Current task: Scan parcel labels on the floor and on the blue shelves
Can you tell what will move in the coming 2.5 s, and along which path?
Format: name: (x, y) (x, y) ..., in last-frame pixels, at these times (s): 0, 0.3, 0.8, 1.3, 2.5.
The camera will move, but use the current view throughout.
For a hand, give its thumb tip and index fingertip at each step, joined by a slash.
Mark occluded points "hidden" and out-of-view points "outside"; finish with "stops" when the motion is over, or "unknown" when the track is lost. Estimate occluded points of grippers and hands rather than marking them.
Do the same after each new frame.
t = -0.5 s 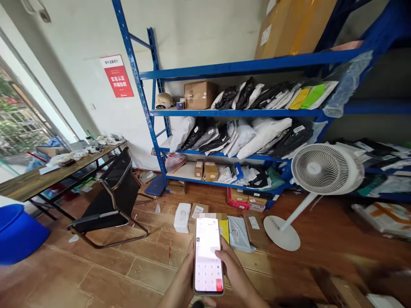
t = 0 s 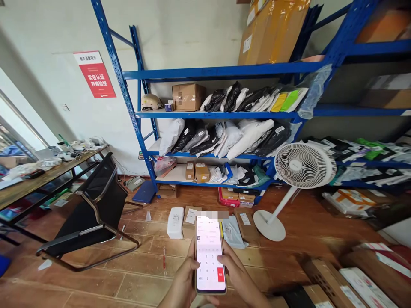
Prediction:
left hand: (199, 261)/(200, 231) (202, 258)/(200, 232) (201, 272)/(197, 233) (203, 270)/(195, 235) (192, 288)/(200, 234)
right hand: (217, 254)/(207, 239) (215, 277)/(209, 239) (218, 270)/(209, 239) (221, 263)/(211, 237) (215, 254)/(210, 237)

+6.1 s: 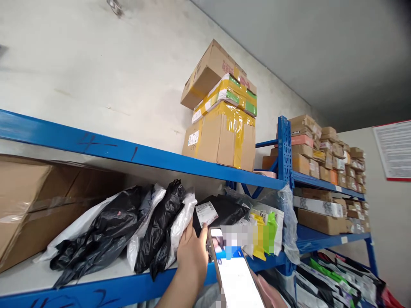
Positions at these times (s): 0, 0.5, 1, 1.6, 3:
smartphone: hidden (216, 228) (214, 229) (214, 227) (215, 239)
black plastic parcel with white label: (220, 212) (212, 198) (215, 199) (211, 197) (226, 205)
left hand: (204, 241)/(204, 223) (201, 235)/(200, 216) stops

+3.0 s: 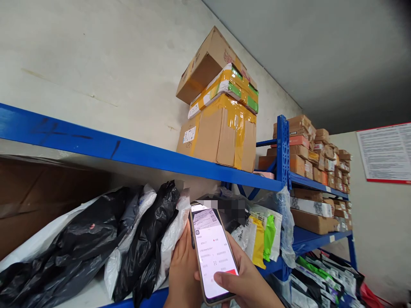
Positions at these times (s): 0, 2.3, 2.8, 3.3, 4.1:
smartphone: (214, 253) hidden hidden (216, 246) (200, 231)
black plastic parcel with white label: (229, 214) (222, 209) stops
white plastic parcel: (173, 237) (196, 231) (194, 215) (193, 203) (206, 203)
left hand: (199, 249)/(196, 223) (187, 278)/(191, 230) (189, 239)/(190, 220) (198, 237)/(195, 212) (199, 229)/(191, 211)

